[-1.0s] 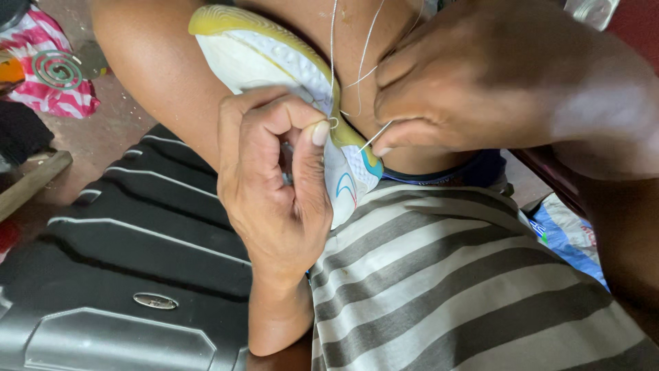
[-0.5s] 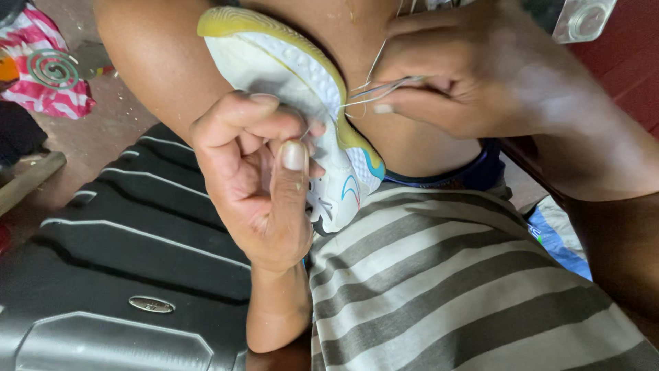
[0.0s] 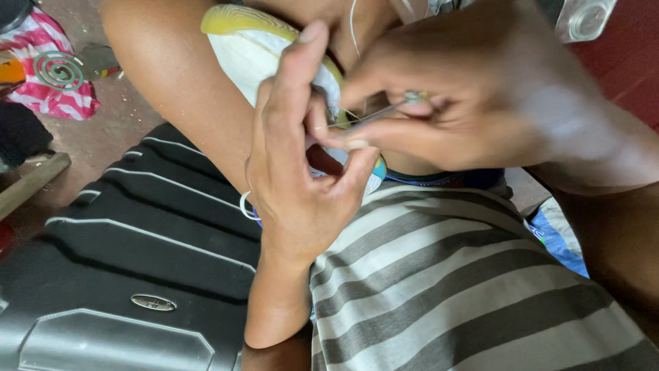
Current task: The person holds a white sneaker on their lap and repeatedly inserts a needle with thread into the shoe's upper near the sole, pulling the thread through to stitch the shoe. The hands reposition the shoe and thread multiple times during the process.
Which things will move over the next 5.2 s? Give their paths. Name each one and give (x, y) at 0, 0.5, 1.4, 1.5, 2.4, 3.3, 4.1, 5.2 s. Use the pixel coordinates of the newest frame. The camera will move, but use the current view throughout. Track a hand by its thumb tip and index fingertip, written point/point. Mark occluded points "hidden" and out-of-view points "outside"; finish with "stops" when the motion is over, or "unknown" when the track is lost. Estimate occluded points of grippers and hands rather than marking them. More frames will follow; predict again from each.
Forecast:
white sneaker with yellow sole: (304, 103) (289, 106) (298, 134) (298, 134) (298, 156) (303, 124) (306, 122) (313, 118)
stitching awl needle: (391, 108) (400, 97) (417, 77) (405, 79) (377, 69) (368, 111) (427, 87) (452, 9)
white thread: (353, 41) (383, 92) (363, 93) (356, 99) (346, 83) (340, 83) (360, 110) (358, 68)
left hand: (372, 126)/(309, 45) (387, 141)/(290, 56) (226, 239)/(172, 238) (220, 251)/(185, 241) (295, 243)/(297, 256) (300, 201)/(304, 224) (304, 220)/(293, 205) (268, 234)/(250, 219)
right hand: (349, 140)/(356, 100) (359, 105)/(360, 74) (404, 78)/(373, 32) (395, 102)/(370, 43) (335, 111)/(418, 116) (347, 163)/(338, 17) (372, 101)/(395, 104) (409, 6)/(396, 42)

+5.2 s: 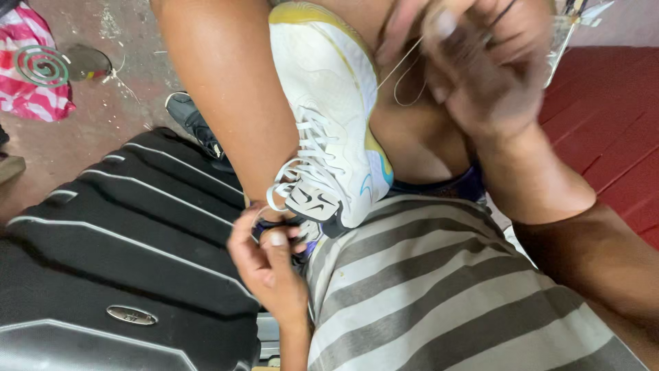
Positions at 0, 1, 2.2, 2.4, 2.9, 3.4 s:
white sneaker with yellow sole: (332, 124) (361, 115) (330, 119) (326, 122) (333, 124) (328, 107)
stitching awl needle: (489, 31) (404, 51) (401, 79) (398, 81) hidden hidden
white thread: (404, 70) (412, 96) (444, 31) (444, 31) (444, 31) hidden
left hand: (275, 232)/(256, 217) (339, 226)/(336, 171) (316, 177)/(320, 134) (309, 182)/(320, 134) (300, 191)/(328, 141) (295, 160)/(316, 132)
right hand: (453, 25)/(438, 53) (402, 51)/(391, 34) (414, 88)/(415, 70) (418, 87)/(411, 68) (438, 99)/(429, 75) (426, 77)/(425, 70)

